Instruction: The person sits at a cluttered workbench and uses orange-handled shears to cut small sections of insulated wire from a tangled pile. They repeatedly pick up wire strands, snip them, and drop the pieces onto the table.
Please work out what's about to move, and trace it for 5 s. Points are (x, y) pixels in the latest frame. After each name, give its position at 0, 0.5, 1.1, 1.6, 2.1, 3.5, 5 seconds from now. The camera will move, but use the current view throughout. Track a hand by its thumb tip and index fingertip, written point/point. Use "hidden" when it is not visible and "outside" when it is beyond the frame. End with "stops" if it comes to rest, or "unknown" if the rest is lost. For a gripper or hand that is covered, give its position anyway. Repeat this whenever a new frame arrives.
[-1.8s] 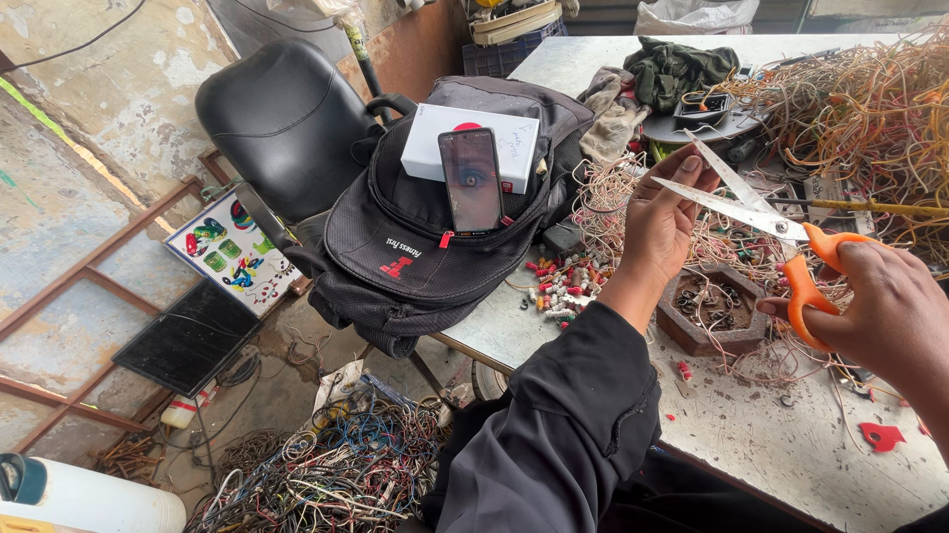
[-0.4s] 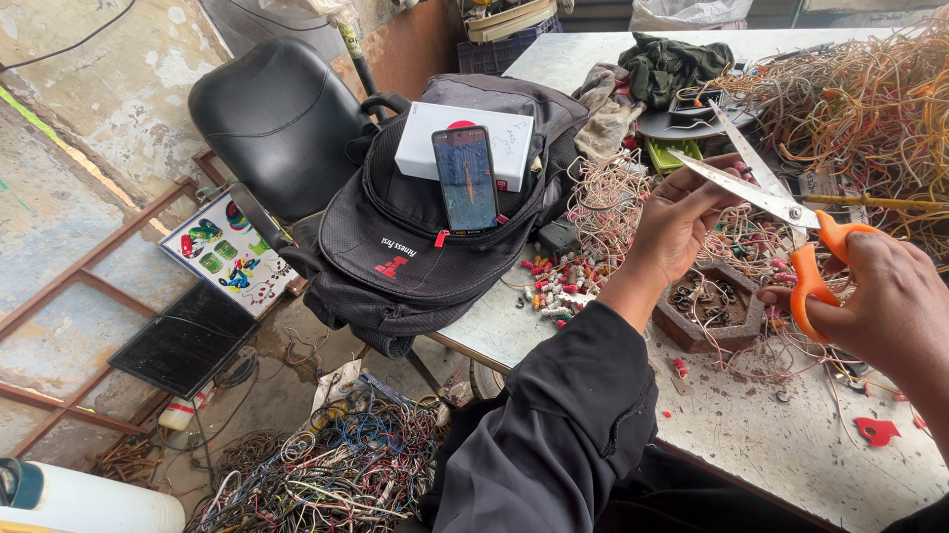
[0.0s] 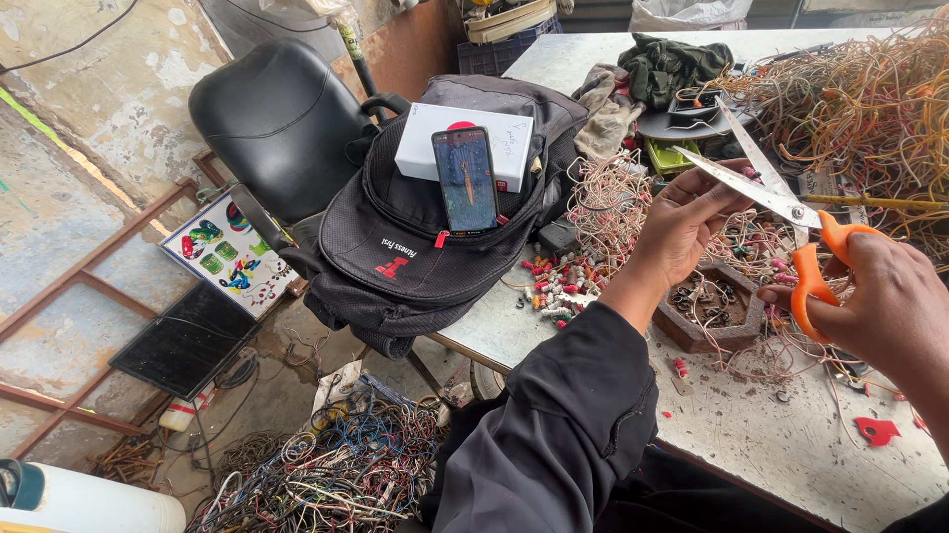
orange-handled shears: (798, 213) (799, 212) (801, 213) (803, 216) (791, 214) (856, 191) (753, 250)
thin white wire with pink connector: (746, 175) (752, 184) (751, 191) (756, 197) (748, 189) (797, 230) (626, 148)
left hand: (729, 189)/(737, 171) (732, 190)/(741, 179) (728, 188)/(742, 172) (734, 196)/(747, 184) (724, 186)/(734, 177) (787, 226)/(797, 220) (617, 149)/(616, 144)
right hand: (801, 302)/(839, 262) (814, 297)/(841, 271) (809, 300)/(834, 268) (804, 268)/(855, 251) (800, 282)/(827, 286) (814, 262)/(821, 261) (763, 320)/(804, 315)

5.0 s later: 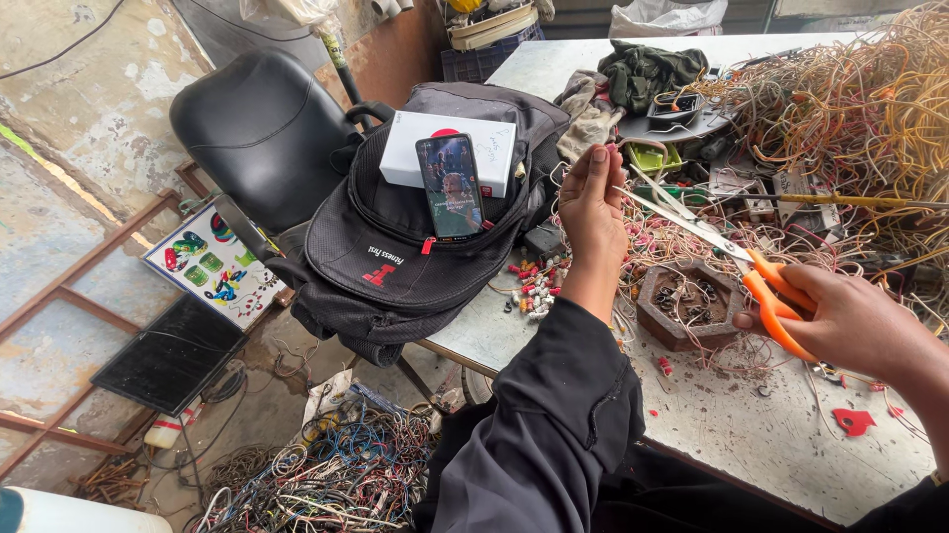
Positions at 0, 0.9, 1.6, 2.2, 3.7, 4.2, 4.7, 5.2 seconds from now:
orange-handled shears: (734, 250) (769, 229) (767, 231) (765, 224) (769, 226) (769, 224) (757, 237) (781, 215)
thin white wire with pink connector: (608, 152) (744, 181) (736, 177) (738, 178) (719, 180) (730, 187) (682, 167) (741, 185)
left hand: (600, 154)/(598, 149) (713, 183)/(719, 169) (714, 187)/(717, 184) (708, 187)/(710, 180) (709, 188)/(712, 181) (716, 192)/(723, 187) (665, 172)/(661, 161) (722, 195)/(724, 179)
right hand: (744, 318)/(784, 312) (753, 285)/(759, 271) (744, 289)/(761, 276) (739, 302)/(794, 296) (744, 302)/(796, 290) (771, 299)/(809, 284) (769, 305)/(809, 294) (746, 296)/(805, 284)

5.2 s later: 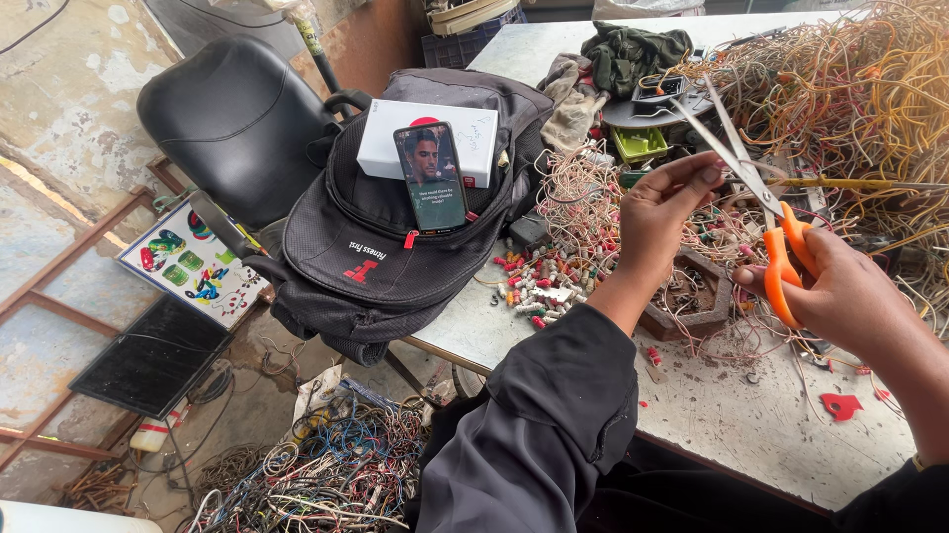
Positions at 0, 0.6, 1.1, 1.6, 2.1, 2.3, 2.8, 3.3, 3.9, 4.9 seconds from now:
orange-handled shears: (767, 197) (760, 205) (754, 207) (754, 207) (760, 211) (833, 177) (809, 179) (813, 172) (810, 167) (805, 175)
thin white wire with pink connector: hidden hidden hidden hidden hidden hidden hidden (687, 217) (720, 181) (780, 229)
left hand: (707, 177)/(709, 161) (706, 176)/(713, 162) (705, 173)/(715, 163) (710, 179)/(717, 169) (713, 177)/(717, 168) (644, 158)/(651, 141) (739, 238)/(733, 214) (685, 220)/(691, 211) (711, 189)/(711, 176) (771, 238)/(774, 225)
right hand: (733, 280)/(792, 266) (760, 274)/(783, 253) (744, 269)/(755, 258) (736, 276)/(763, 262) (758, 285)/(760, 278) (806, 235)/(796, 230) (800, 250)/(797, 236) (825, 251)/(831, 241) (803, 251)/(807, 247) (791, 256)/(814, 254)

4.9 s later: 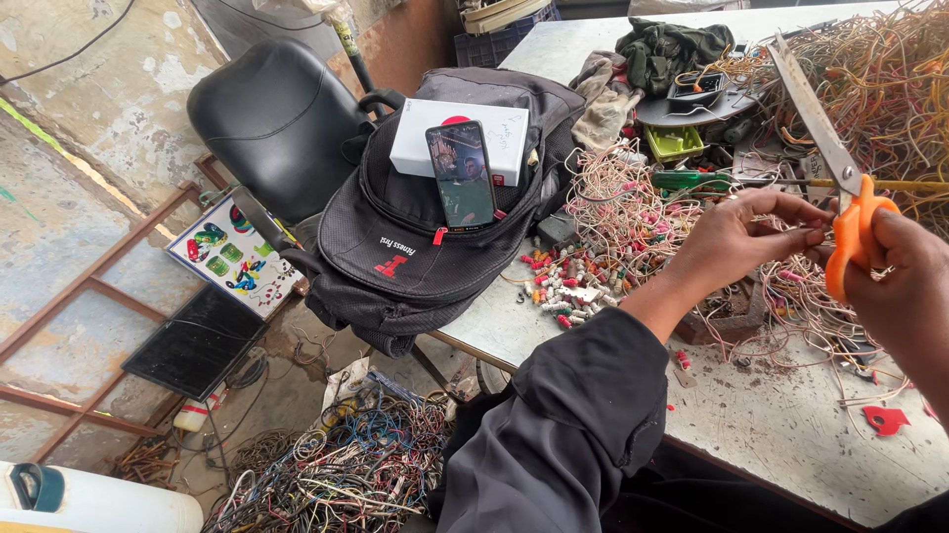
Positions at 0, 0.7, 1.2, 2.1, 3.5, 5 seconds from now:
orange-handled shears: (848, 173) outside outside (759, 234) (771, 211) (763, 224)
thin white wire with pink connector: (820, 230) (816, 205) (723, 166) (676, 131) (662, 138) (660, 143)
left hand: (810, 239)/(813, 225) (798, 209)/(803, 203) (711, 160)/(713, 153) (662, 144)/(658, 125) (651, 148)/(655, 130) (643, 145)/(651, 129)
right hand: (832, 259)/(857, 257) (888, 228)/(918, 212) (910, 199)/(923, 180) (769, 294)/(769, 292) (790, 295)/(810, 284) (782, 301)/(819, 289)

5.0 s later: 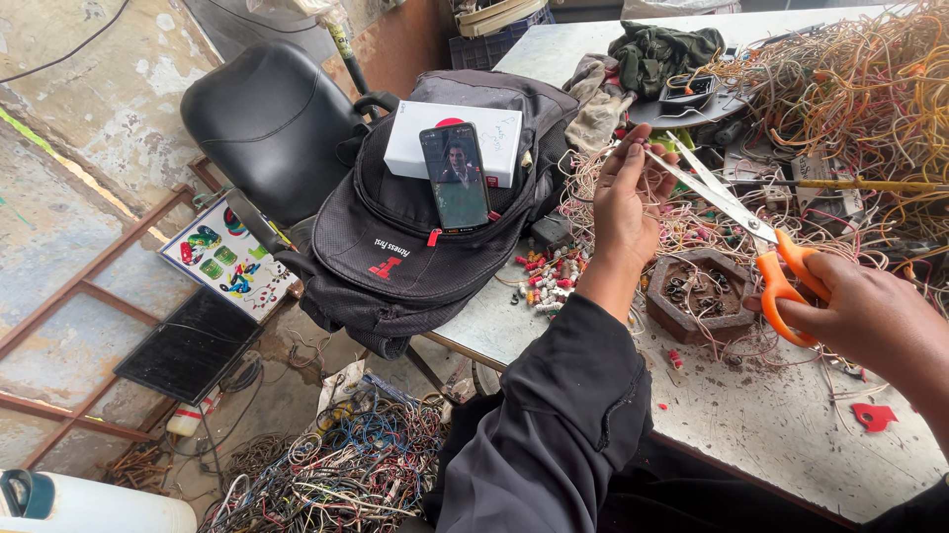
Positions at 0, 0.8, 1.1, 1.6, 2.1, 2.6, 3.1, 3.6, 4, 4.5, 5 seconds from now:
orange-handled shears: (755, 225) (768, 216) (778, 208) (781, 205) (785, 206) (784, 206) (782, 203) (821, 199) (825, 201) (845, 189) (811, 200)
thin white wire with pink connector: (652, 145) (698, 148) (723, 156) (737, 162) (749, 173) (747, 175) (746, 174) (715, 164) (713, 164) (723, 176) (706, 167)
left hand: (635, 148)/(643, 131) (683, 154)/(691, 138) (707, 166)/(718, 148) (720, 176)/(732, 149) (725, 183)/(738, 166) (726, 178)/(733, 166) (731, 170)/(738, 150) (703, 167)/(706, 150) (712, 170)/(709, 159) (719, 178)/(715, 170) (702, 167)/(696, 164)
right hand: (774, 301)/(810, 289) (779, 304)/(822, 264) (782, 300)/(829, 258) (789, 299)/(837, 248) (783, 304)/(830, 273) (785, 302)/(820, 271) (774, 278)/(799, 281) (810, 257)/(807, 244) (798, 257)/(788, 255) (813, 238)/(793, 242) (789, 264)/(792, 264)

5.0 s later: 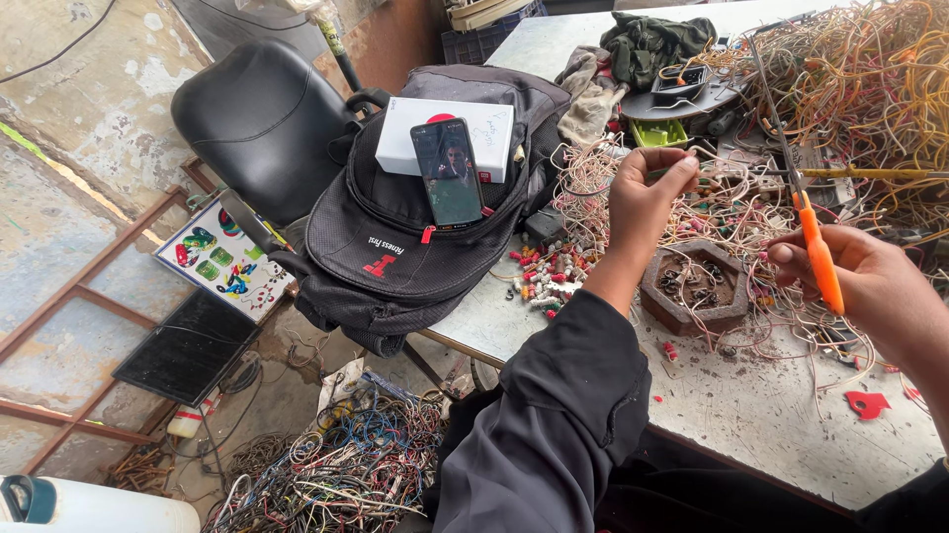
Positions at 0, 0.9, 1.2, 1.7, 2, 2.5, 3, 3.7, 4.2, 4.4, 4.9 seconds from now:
orange-handled shears: (798, 191) (930, 168) (934, 163) (828, 164) (745, 219) (718, 242) (751, 215) stops
thin white wire with pink connector: (694, 160) (831, 213) (834, 215) (660, 146) (638, 138) (650, 136) (731, 164) (734, 167) stops
left hand: (690, 160)/(684, 157) (797, 234)/(801, 214) (795, 246)/(805, 231) (649, 147)/(644, 134) (628, 139)/(621, 133) (638, 139)/(633, 131) (715, 168)/(716, 158) (722, 177)/(724, 166) (719, 176)/(723, 161) (723, 176)/(724, 168) (727, 180)/(726, 169)
right hand: (777, 256)/(781, 255) (847, 218)/(844, 222) (853, 217)/(854, 228) (790, 258)/(787, 234) (780, 260)/(742, 288) (773, 265)/(723, 303) (809, 242)/(743, 267) (788, 242)/(745, 289) (771, 254)/(737, 286) (791, 247)/(739, 286) (784, 253)/(733, 286)

